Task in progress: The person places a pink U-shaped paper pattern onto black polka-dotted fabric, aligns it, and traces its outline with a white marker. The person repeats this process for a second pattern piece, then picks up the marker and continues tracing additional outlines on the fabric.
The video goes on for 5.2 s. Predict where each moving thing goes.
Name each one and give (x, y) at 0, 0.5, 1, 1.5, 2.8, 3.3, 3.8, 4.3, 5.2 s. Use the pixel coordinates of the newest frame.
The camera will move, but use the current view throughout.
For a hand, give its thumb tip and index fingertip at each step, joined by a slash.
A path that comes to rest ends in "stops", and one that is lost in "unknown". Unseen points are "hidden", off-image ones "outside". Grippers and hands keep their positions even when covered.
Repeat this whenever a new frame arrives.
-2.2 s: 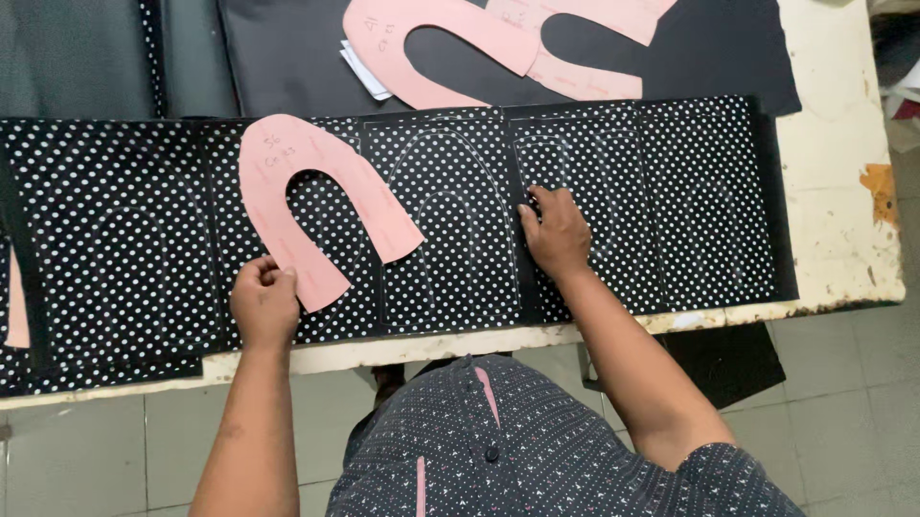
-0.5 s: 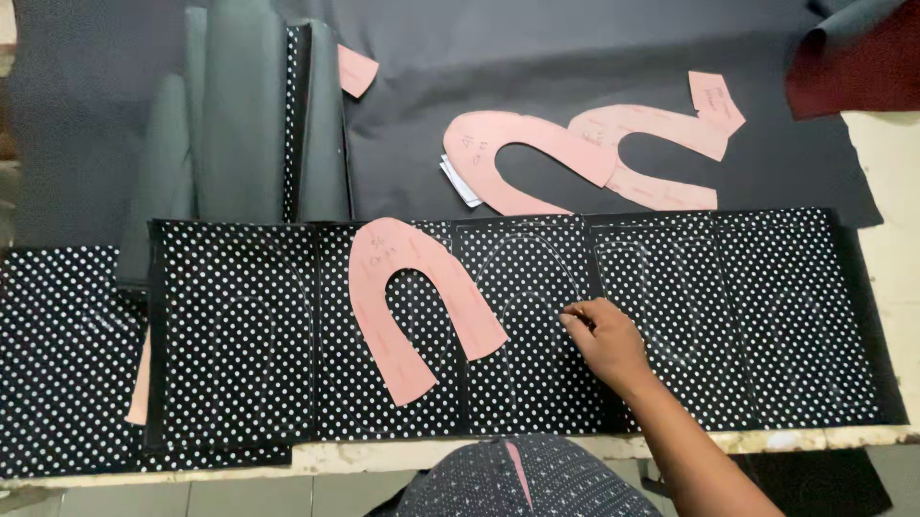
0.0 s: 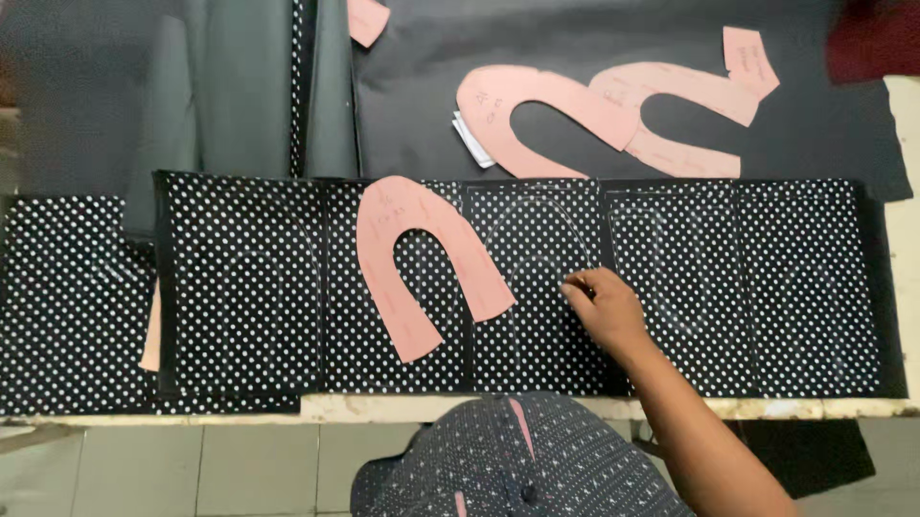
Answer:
pink U-shaped paper pattern marked 36: (408, 217) (408, 217) (408, 224) (420, 232) (493, 185) (500, 392) (465, 341) (458, 338) (453, 335)
black polka-dot fabric strip with traced outlines: (529, 287) (529, 287) (529, 287) (522, 286) (578, 292) (572, 280) stops
thin marking pen: (578, 281) (545, 278) (506, 296) hidden hidden hidden (541, 260) hidden hidden
right hand: (566, 288)/(571, 283) (531, 289)/(543, 271) (481, 324)/(510, 288) (578, 310)/(608, 282) (572, 282)/(567, 272) (567, 289)/(572, 280) (514, 260)/(532, 251) (510, 333)/(520, 290) (509, 326)/(516, 283)

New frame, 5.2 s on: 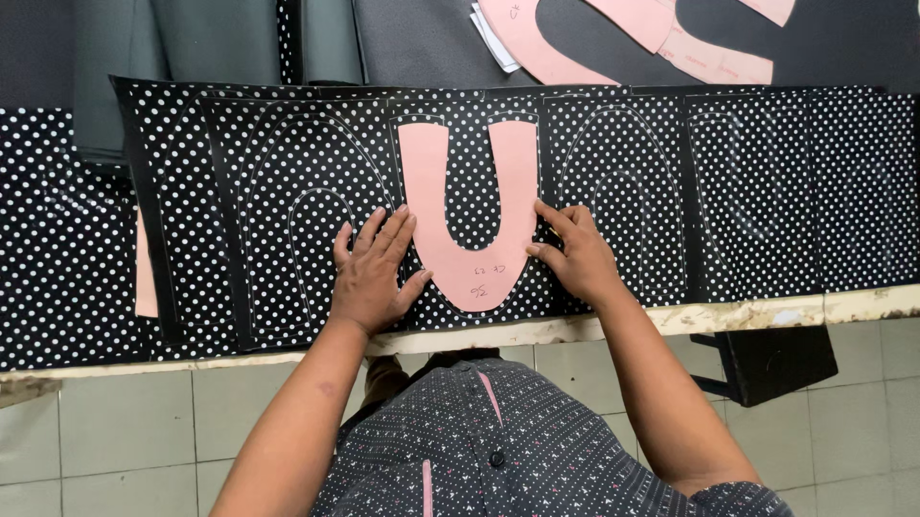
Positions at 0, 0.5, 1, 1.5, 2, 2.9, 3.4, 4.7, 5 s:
pink U-shaped paper pattern marked 36: (473, 263) (473, 263) (474, 263) (474, 262) (472, 263) (472, 264) (473, 263) (511, 267) (515, 273)
left hand: (428, 274)/(410, 218) (429, 274)/(413, 222) (430, 274)/(414, 223) (431, 275)/(414, 224) (431, 274)/(414, 224) (433, 276)/(415, 225) (434, 275)/(414, 224) (473, 259)/(457, 238) (479, 261)/(474, 227)
right hand: (532, 250)/(538, 204) (531, 249)/(538, 203) (531, 250)/(538, 204) (529, 248)/(537, 202) (536, 241)/(531, 206) (521, 252)/(540, 193) (522, 252)/(532, 197) (419, 216)/(420, 213) (409, 234)/(411, 231)

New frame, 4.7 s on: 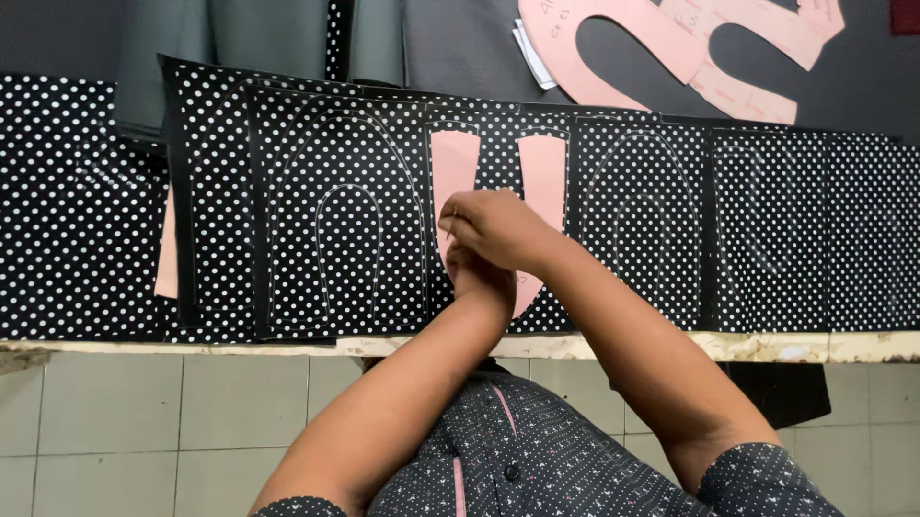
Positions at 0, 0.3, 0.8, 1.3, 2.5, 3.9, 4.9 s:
pink U-shaped paper pattern marked 36: (526, 280) (529, 287) (508, 275) (505, 274) (496, 274) (522, 275) (533, 268)
thin marking pen: (450, 217) (440, 225) (437, 136) (439, 119) (486, 186) (534, 191) (560, 126)
left hand: (489, 269)/(474, 246) (494, 271)/(491, 237) (476, 212)/(451, 200) (460, 225)/(459, 175) (457, 271)/(458, 177) (494, 279)/(525, 227) (496, 268)/(541, 204)
right hand: (447, 223)/(447, 219) (434, 239)/(435, 236) (426, 140)/(433, 143) (432, 117)/(433, 122) (482, 186)/(482, 183) (527, 193)/(532, 196) (554, 126)/(556, 125)

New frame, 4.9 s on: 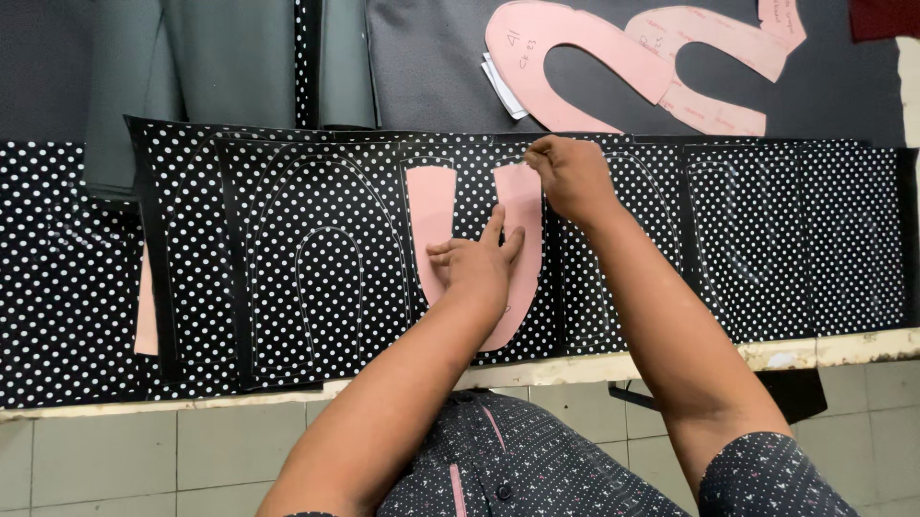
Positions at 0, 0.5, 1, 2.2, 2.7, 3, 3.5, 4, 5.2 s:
pink U-shaped paper pattern marked 36: (517, 294) (515, 297) (506, 304) (481, 300) (442, 276) (441, 286) (482, 298) (415, 290) (346, 289)
thin marking pen: (533, 154) (555, 168) (549, 292) (496, 302) (446, 312) (427, 265) (507, 273) (577, 280) (578, 282)
left hand: (481, 297)/(521, 229) (476, 293)/(527, 241) (473, 294)/(516, 265) (466, 298)/(459, 280) (502, 321)/(505, 290) (501, 312)/(495, 274) (447, 304)/(428, 280) (367, 289)/(373, 272) (306, 286)/(263, 264)
right hand: (527, 154)/(530, 152) (550, 168)/(552, 167) (544, 296)/(548, 296) (490, 304)/(491, 304) (441, 321)/(443, 316) (428, 270)/(428, 274) (534, 271)/(537, 253) (571, 287)/(570, 268) (575, 290)/(580, 268)

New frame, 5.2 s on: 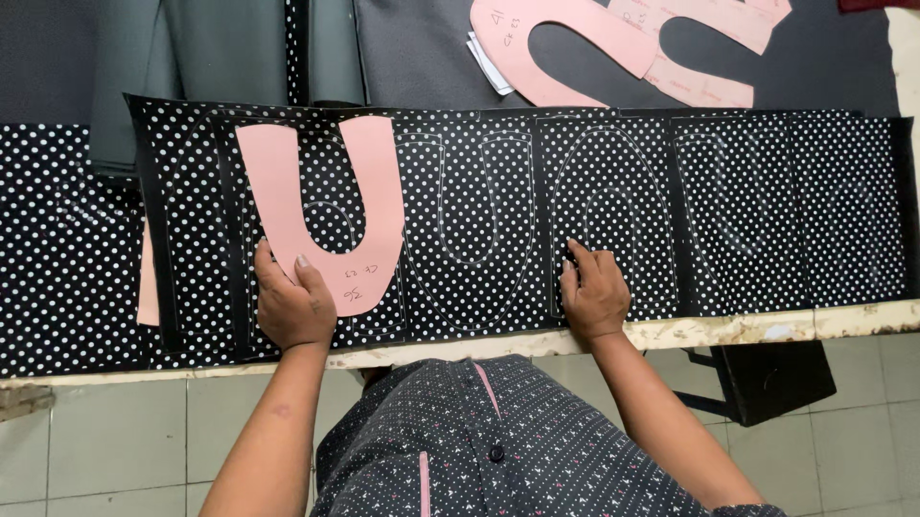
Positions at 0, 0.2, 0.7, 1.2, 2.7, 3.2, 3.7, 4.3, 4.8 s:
pink U-shaped paper pattern marked 36: (342, 266) (342, 266) (342, 266) (342, 266) (341, 267) (351, 301) (301, 310) (14, 256) (14, 256)
thin marking pen: (571, 257) (571, 257) (571, 254) (571, 256) (571, 258) (450, 246) (388, 246) hidden hidden
left hand: (302, 261)/(261, 240) (302, 263)/(261, 241) (304, 262)/(262, 243) (302, 263)/(262, 243) (305, 260)/(265, 239) (314, 302)/(291, 272) (309, 314)/(296, 277) (248, 336)/(236, 300) outside
right hand: (568, 265)/(572, 243) (569, 266)/(572, 245) (568, 265)/(572, 245) (568, 265)/(571, 244) (569, 265)/(572, 244) (459, 256)/(465, 235) (401, 217)/(425, 193) (387, 209)/(396, 192) (332, 180)/(348, 171)

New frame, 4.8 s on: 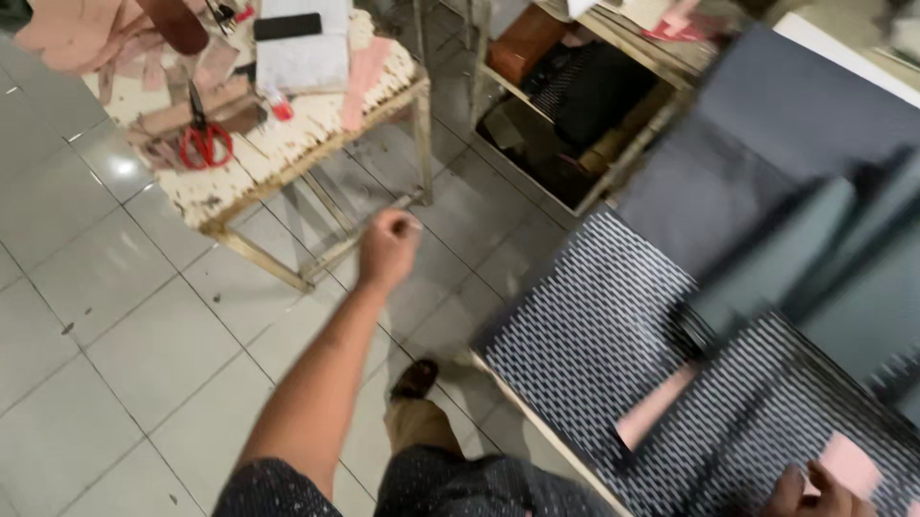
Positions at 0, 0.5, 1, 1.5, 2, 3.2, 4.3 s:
small bottle with red label: (279, 105) (279, 105) (360, 180) (473, 285) (640, 440) hidden outside
small white cloth scrap: hidden (270, 117) (355, 201) (455, 302) (577, 424) outside outside
left hand: (421, 222)/(415, 220) (290, 130)/(277, 121) (289, 113)/(286, 109) (325, 147)/(323, 142) (608, 435)/(623, 427) outside outside
right hand: (790, 443)/(805, 446) (592, 338)/(608, 328) (571, 310)/(590, 301) (557, 295)/(577, 285) (620, 494)/(650, 459) outside outside

